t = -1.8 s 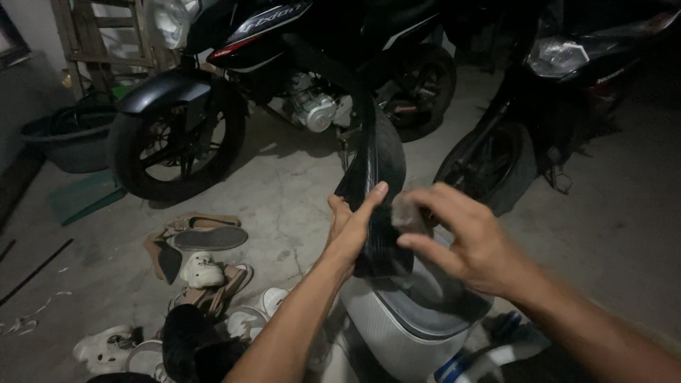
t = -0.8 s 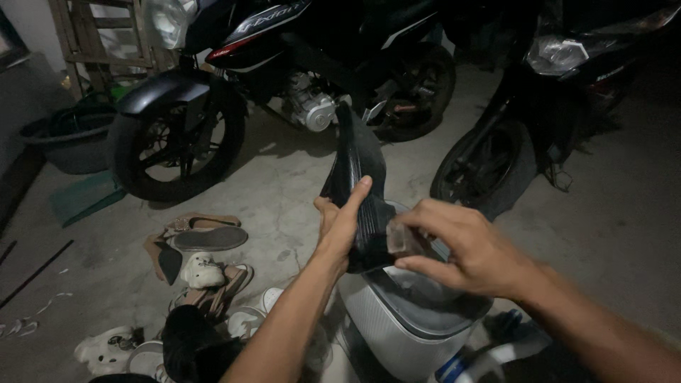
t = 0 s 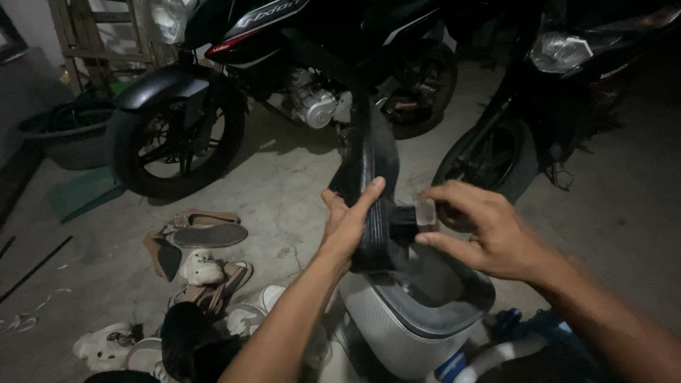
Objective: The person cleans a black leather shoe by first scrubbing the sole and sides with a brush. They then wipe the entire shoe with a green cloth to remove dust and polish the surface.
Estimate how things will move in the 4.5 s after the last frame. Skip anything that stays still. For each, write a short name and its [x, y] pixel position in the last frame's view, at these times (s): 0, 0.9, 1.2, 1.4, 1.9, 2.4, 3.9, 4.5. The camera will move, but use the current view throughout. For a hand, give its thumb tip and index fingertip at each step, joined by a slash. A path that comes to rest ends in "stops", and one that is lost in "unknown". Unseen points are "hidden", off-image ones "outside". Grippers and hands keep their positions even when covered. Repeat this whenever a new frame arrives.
black leather shoe: [372, 186] [386, 186] [391, 186] [396, 190] [391, 194] [391, 202] [376, 232] [366, 242]
small shoe brush with black bristles: [421, 217] [425, 197] [431, 210] [433, 185] [424, 189] [431, 179] [446, 189] [450, 196]
left hand: [376, 183]/[343, 191] [370, 184]/[350, 189] [375, 187]/[351, 188] [385, 189]/[358, 187] [390, 208]/[341, 189] [394, 222]/[352, 167] [358, 243]/[374, 194] [336, 262]/[362, 208]
right hand: [424, 242]/[422, 205] [423, 221]/[425, 181] [429, 231]/[430, 195] [429, 212]/[435, 174] [419, 213]/[428, 178] [424, 203]/[433, 170] [434, 201]/[447, 172] [440, 205]/[451, 181]

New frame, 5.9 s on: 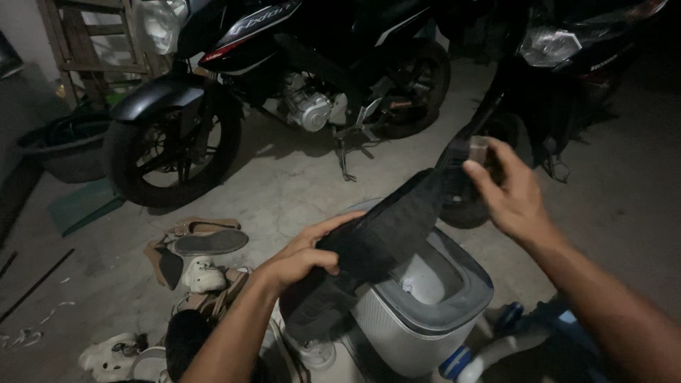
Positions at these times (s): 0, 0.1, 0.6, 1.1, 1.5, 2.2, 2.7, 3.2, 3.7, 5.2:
black leather shoe: [367, 250] [366, 247] [366, 247] [364, 247] [370, 245] [367, 245] [370, 242] [373, 236] [373, 233] [374, 226]
small shoe brush with black bristles: [473, 157] [458, 172] [453, 184] [453, 195] [454, 178] [456, 167] [446, 175] [441, 182] [432, 193] [428, 208]
left hand: [329, 269]/[364, 216] [332, 265]/[363, 211] [337, 263]/[364, 213] [336, 263]/[364, 210] [347, 264]/[369, 211] [346, 264]/[364, 208] [356, 258]/[369, 206] [362, 253]/[372, 199] [360, 246]/[365, 197] [370, 235]/[364, 192]
right hand: [470, 167]/[478, 147] [455, 182]/[462, 159] [445, 193]/[457, 171] [446, 201]/[458, 180] [446, 187]/[458, 164] [450, 179]/[459, 156] [439, 186]/[450, 162] [433, 193]/[444, 167] [423, 205]/[435, 180] [421, 218]/[431, 193]

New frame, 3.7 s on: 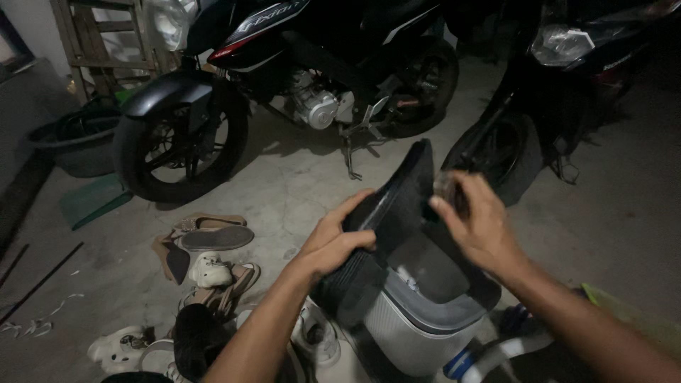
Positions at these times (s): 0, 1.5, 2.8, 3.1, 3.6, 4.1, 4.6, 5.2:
black leather shoe: [383, 229] [385, 222] [382, 213] [386, 212] [381, 209] [377, 203] [378, 200] [366, 189]
small shoe brush with black bristles: [444, 190] [439, 206] [430, 204] [429, 196] [422, 211] [423, 208] [422, 204] [407, 205]
left hand: [370, 242]/[376, 193] [380, 231]/[375, 188] [382, 209]/[368, 177] [389, 206]/[371, 173] [376, 199]/[362, 174] [366, 189]/[357, 172] [369, 189]/[356, 166] [356, 176]/[339, 156]
right hand: [434, 202]/[447, 177] [432, 215]/[442, 190] [421, 217]/[430, 192] [420, 209]/[430, 182] [412, 223]/[422, 197] [418, 224]/[422, 196] [416, 218]/[421, 192] [413, 227]/[407, 197]

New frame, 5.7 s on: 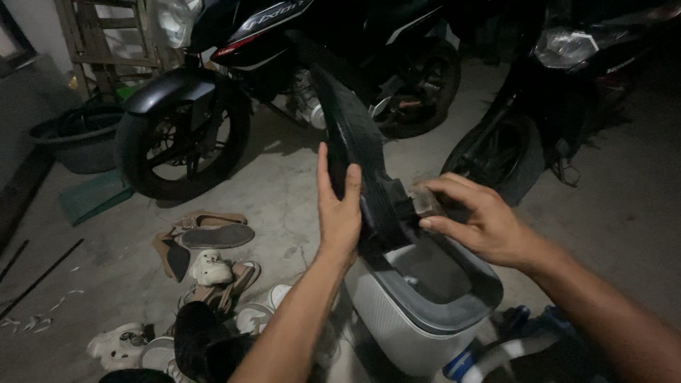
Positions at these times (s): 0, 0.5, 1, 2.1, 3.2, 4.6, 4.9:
black leather shoe: [360, 168] [351, 167] [347, 168] [362, 173] [385, 194] [386, 225] [387, 229]
small shoe brush with black bristles: [420, 204] [430, 212] [432, 215] [424, 210] [428, 195] [437, 177] [453, 185]
left hand: [354, 167]/[325, 143] [343, 166]/[313, 144] [340, 167]/[308, 147] [359, 170]/[329, 143] [380, 197]/[359, 165] [385, 245]/[381, 185] [380, 246]/[381, 188]
right hand: [426, 226]/[414, 193] [432, 233]/[420, 199] [440, 238]/[419, 204] [433, 235]/[416, 199] [431, 222]/[424, 183] [432, 197]/[441, 168] [446, 194]/[455, 170]

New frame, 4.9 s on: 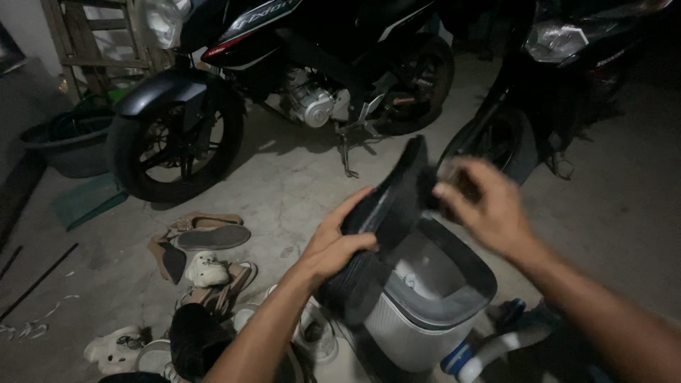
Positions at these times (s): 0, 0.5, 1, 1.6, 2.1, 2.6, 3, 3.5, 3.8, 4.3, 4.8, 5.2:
black leather shoe: [380, 228] [379, 231] [381, 235] [372, 237] [369, 242] [371, 246] [370, 247] [367, 241] stops
small shoe brush with black bristles: [445, 183] [467, 160] [466, 161] [463, 185] [481, 165] [482, 160] [483, 161] [456, 183] [467, 160] [458, 184] [451, 196] [451, 194]
left hand: [372, 245]/[373, 187] [365, 254]/[379, 195] [363, 257]/[381, 197] [349, 257]/[373, 199] [344, 262]/[372, 205] [342, 263]/[372, 209] [343, 267]/[375, 211] [343, 262]/[367, 204] [346, 263]/[371, 205] [346, 261]/[370, 204] [348, 260]/[367, 204] [351, 258]/[369, 200]
right hand: [438, 192]/[446, 168] [462, 171]/[471, 147] [460, 172]/[471, 149] [454, 190]/[463, 168] [470, 172]/[482, 157] [475, 168]/[482, 153] [475, 169]/[480, 160] [451, 192]/[457, 178] [461, 172]/[472, 155] [449, 191]/[460, 174] [441, 203]/[452, 186] [444, 202]/[454, 183]

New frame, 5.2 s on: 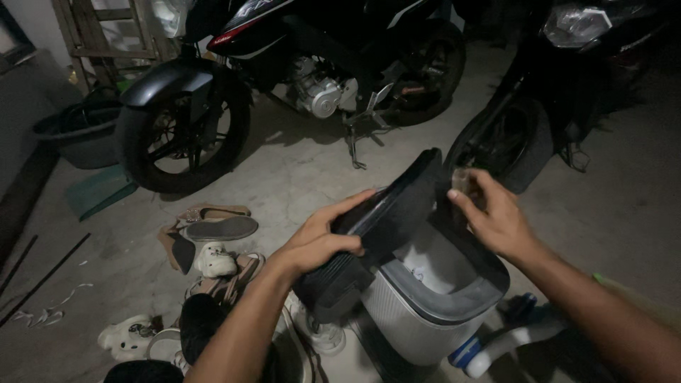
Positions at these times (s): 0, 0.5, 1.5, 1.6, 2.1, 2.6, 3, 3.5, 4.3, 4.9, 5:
black leather shoe: [376, 231] [377, 228] [383, 226] [382, 221] [378, 216] [377, 217] [380, 216] [381, 214] [381, 201] [382, 199] [375, 196]
small shoe brush with black bristles: [460, 186] [463, 178] [458, 166] [449, 187] [440, 200] [437, 194] [434, 204] [441, 185] [444, 182] [423, 193] [421, 205]
left hand: [357, 251]/[376, 192] [361, 247]/[377, 191] [376, 246]/[379, 185] [376, 237]/[376, 178] [371, 230]/[371, 177] [375, 228]/[368, 174] [383, 227]/[369, 172] [395, 227]/[343, 179] [400, 198]/[361, 164] [398, 194]/[361, 164] [394, 195]/[350, 159]
right hand: [453, 194]/[463, 176] [453, 188]/[463, 167] [451, 182]/[460, 162] [437, 196]/[448, 173] [432, 206]/[442, 184] [428, 203]/[436, 184] [422, 211]/[435, 190] [431, 195]/[440, 177] [436, 193]/[445, 174] [416, 205]/[424, 181] [419, 219]/[426, 195]

